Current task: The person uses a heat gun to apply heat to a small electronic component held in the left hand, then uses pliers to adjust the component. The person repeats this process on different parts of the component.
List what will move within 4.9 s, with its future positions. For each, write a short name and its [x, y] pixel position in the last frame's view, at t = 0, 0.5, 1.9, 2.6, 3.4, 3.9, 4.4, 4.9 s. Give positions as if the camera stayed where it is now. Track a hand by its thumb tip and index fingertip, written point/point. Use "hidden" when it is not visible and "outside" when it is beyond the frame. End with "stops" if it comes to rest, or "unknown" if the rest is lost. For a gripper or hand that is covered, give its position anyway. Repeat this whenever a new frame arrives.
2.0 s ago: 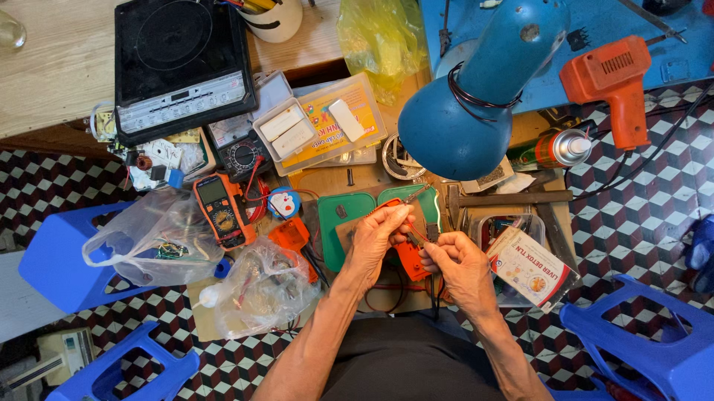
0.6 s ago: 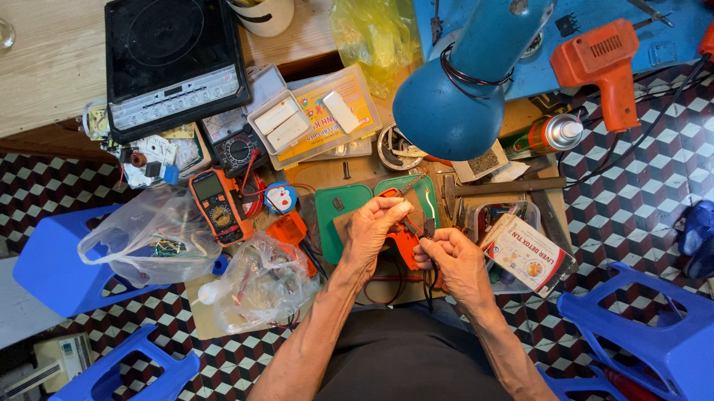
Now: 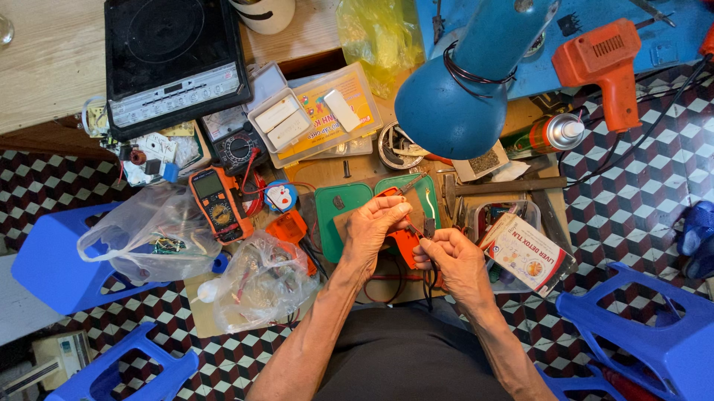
small switch component with wires: [412, 229] [414, 230] [413, 230] [418, 231] [408, 251] [402, 251] [416, 257] [431, 250]
white Liver Detox cardboard box: [527, 255] [527, 255] [527, 255] [527, 255] [527, 255] [527, 255] [524, 230] [529, 210]
left hand: [403, 208]/[402, 200] [402, 208]/[402, 198] [382, 211]/[387, 210] [412, 230]/[419, 236] [398, 249]/[408, 240] [391, 250]/[395, 244] [413, 261]/[416, 255] [439, 257]/[437, 256]
right hand: [428, 242]/[424, 240] [428, 242]/[425, 241] [436, 243]/[425, 243] [421, 247]/[420, 246] [416, 267]/[420, 259] [434, 274]/[440, 255] [514, 257]/[542, 210] [560, 209]/[527, 200]

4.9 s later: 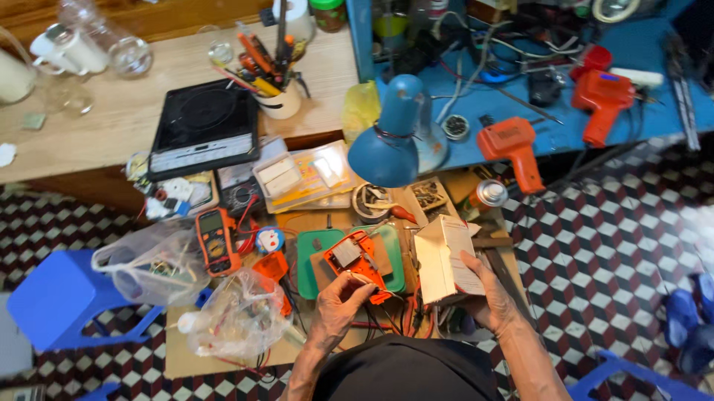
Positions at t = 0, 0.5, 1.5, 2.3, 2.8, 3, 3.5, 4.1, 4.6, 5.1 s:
small switch component with wires: [364, 282] [331, 304] [366, 308] [307, 301] [289, 306] [281, 297] [253, 285] [270, 284] [272, 293] [310, 287]
white Liver Detox cardboard box: [447, 260] [306, 222] [423, 232] [373, 239] [279, 245] [276, 247] [258, 257] [297, 136] [314, 85] [314, 85]
left hand: [369, 288]/[368, 288] [331, 303]/[331, 300] [365, 309]/[364, 307] [310, 304]/[312, 304] [289, 307]/[290, 308] [282, 297]/[284, 297] [265, 288]/[269, 287] [276, 284]/[275, 287] [273, 292]/[273, 293] [311, 290]/[311, 291]
right hand: [467, 258]/[450, 256] [315, 222]/[313, 208] [441, 222]/[433, 220] [403, 233]/[390, 228] [295, 238]/[293, 238] [293, 231]/[293, 235] [280, 252]/[275, 256] [321, 138]/[325, 149] [285, 146]/[301, 138] [392, 259]/[400, 255]

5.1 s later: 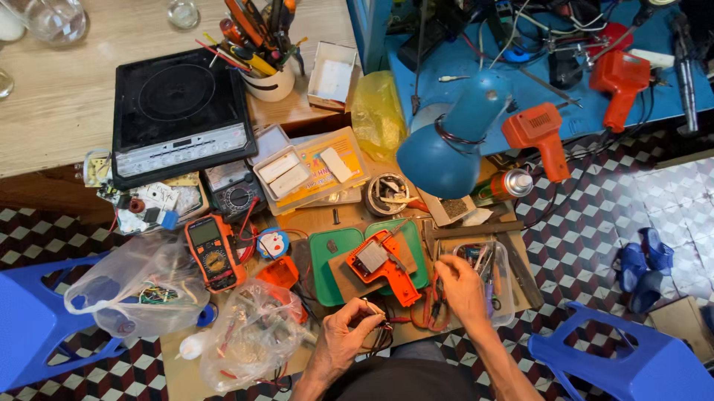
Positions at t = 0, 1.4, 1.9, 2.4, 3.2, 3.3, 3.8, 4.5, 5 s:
small switch component with wires: [376, 313] [348, 328] [342, 323] [407, 302] [421, 283] [427, 283] [401, 276] [381, 283] [390, 286]
two-compartment box of screws: [450, 206] [360, 139] [350, 149] [327, 153] stops
orange soldering gun: [535, 130] [535, 130] [535, 130] [535, 130] [532, 129] [528, 128] [618, 134] [610, 303] outside
left hand: [378, 317]/[377, 317] [355, 336]/[355, 334] [349, 330]/[348, 328] [406, 306]/[406, 306] [423, 285]/[421, 279] [427, 289]/[425, 284] [404, 282]/[404, 277] [382, 283]/[380, 277] [393, 282]/[393, 278]
right hand: [440, 266]/[443, 258] [356, 169]/[366, 174] [341, 177]/[351, 180] [478, 207]/[478, 201] [529, 146]/[552, 132] [519, 152]/[546, 134] [583, 160]/[592, 146] [562, 302]/[567, 294] [636, 301]/[633, 291]

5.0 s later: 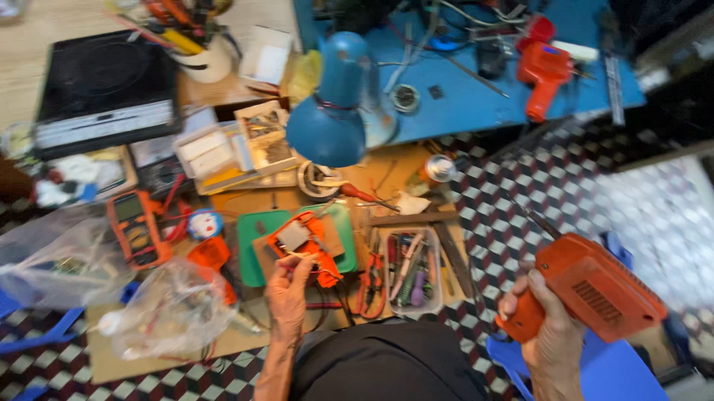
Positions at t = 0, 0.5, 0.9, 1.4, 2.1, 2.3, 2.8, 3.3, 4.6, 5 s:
small switch component with wires: [309, 263] [235, 263] [235, 240] [252, 235] stops
orange soldering gun: [591, 287] [319, 186] [306, 154] [296, 152] [289, 143] [288, 144] [291, 147] [294, 144] [289, 148] [284, 144]
left hand: [312, 259]/[314, 256] [221, 265]/[226, 260] [224, 241]/[231, 240] [244, 234]/[251, 234] [243, 231]/[254, 228] stops
right hand: [537, 280]/[538, 270] [321, 205]/[317, 182] [316, 175]/[327, 185] [294, 174]/[308, 182] [288, 171]/[297, 184] [286, 170]/[295, 181] [287, 173]/[295, 180] [289, 170]/[298, 179] [285, 175]/[296, 185] [280, 172]/[291, 182]

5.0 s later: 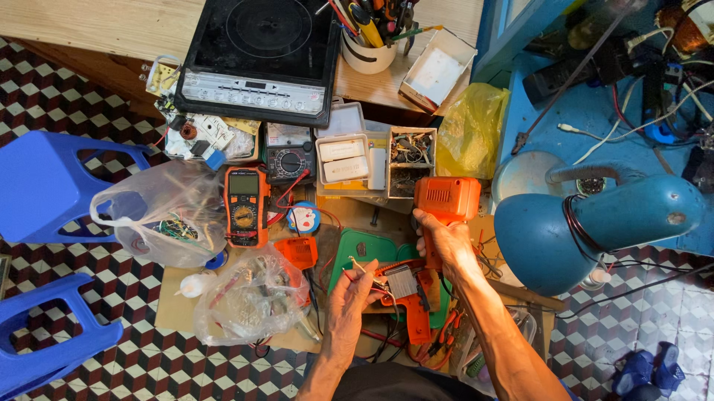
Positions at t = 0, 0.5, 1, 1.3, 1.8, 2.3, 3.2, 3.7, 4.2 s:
small switch component with wires: [378, 281] [382, 280] [407, 290] [418, 300] [427, 302] [431, 284] stops
orange soldering gun: [447, 200] [466, 255] [498, 350] [505, 351] [513, 365] [513, 360] [505, 345] stops
left hand: [365, 275]/[376, 267] [372, 275]/[379, 274] [400, 288]/[400, 284] [411, 298]/[414, 291] [423, 302]/[420, 296] [429, 284]/[430, 278] [428, 286]/[429, 280] stops
right hand: [417, 213]/[421, 224] [432, 268]/[436, 264] [464, 365]/[477, 347] [461, 369]/[459, 358] [477, 377]/[480, 359] [474, 367]/[481, 349] [472, 365]/[481, 340] [473, 360]/[479, 338] [473, 359]/[479, 337]

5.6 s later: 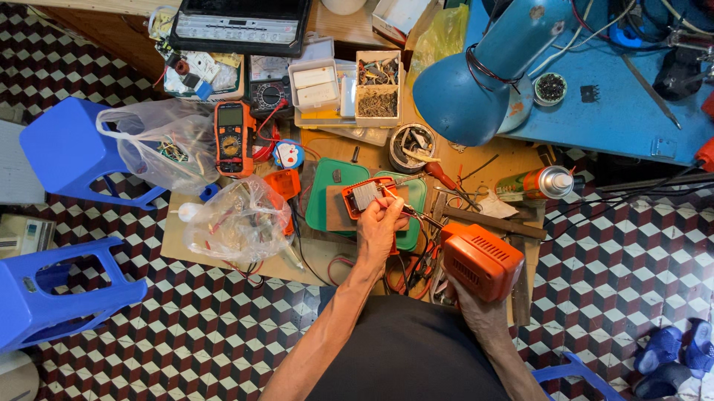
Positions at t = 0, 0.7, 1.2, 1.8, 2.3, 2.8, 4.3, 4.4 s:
small switch component with wires: [403, 205] [404, 206] [403, 207] [404, 207] [400, 207] [399, 209] [419, 218] [416, 219]
orange soldering gun: [481, 261] [486, 257] [486, 258] [486, 257] [484, 257] [490, 258] [523, 262] [522, 263]
left hand: [398, 201]/[401, 203] [398, 201]/[401, 205] [398, 202]/[400, 205] [399, 203]/[401, 206] [395, 201]/[396, 205] [391, 203]/[392, 206] [414, 199]/[417, 201] [410, 201]/[413, 202]
right hand: [449, 279]/[454, 262] [452, 275]/[451, 265] [451, 276]/[450, 265] [452, 276]/[453, 263] [449, 273]/[450, 265] [455, 279]/[456, 260] [483, 269]/[492, 259] [485, 270]/[496, 256]

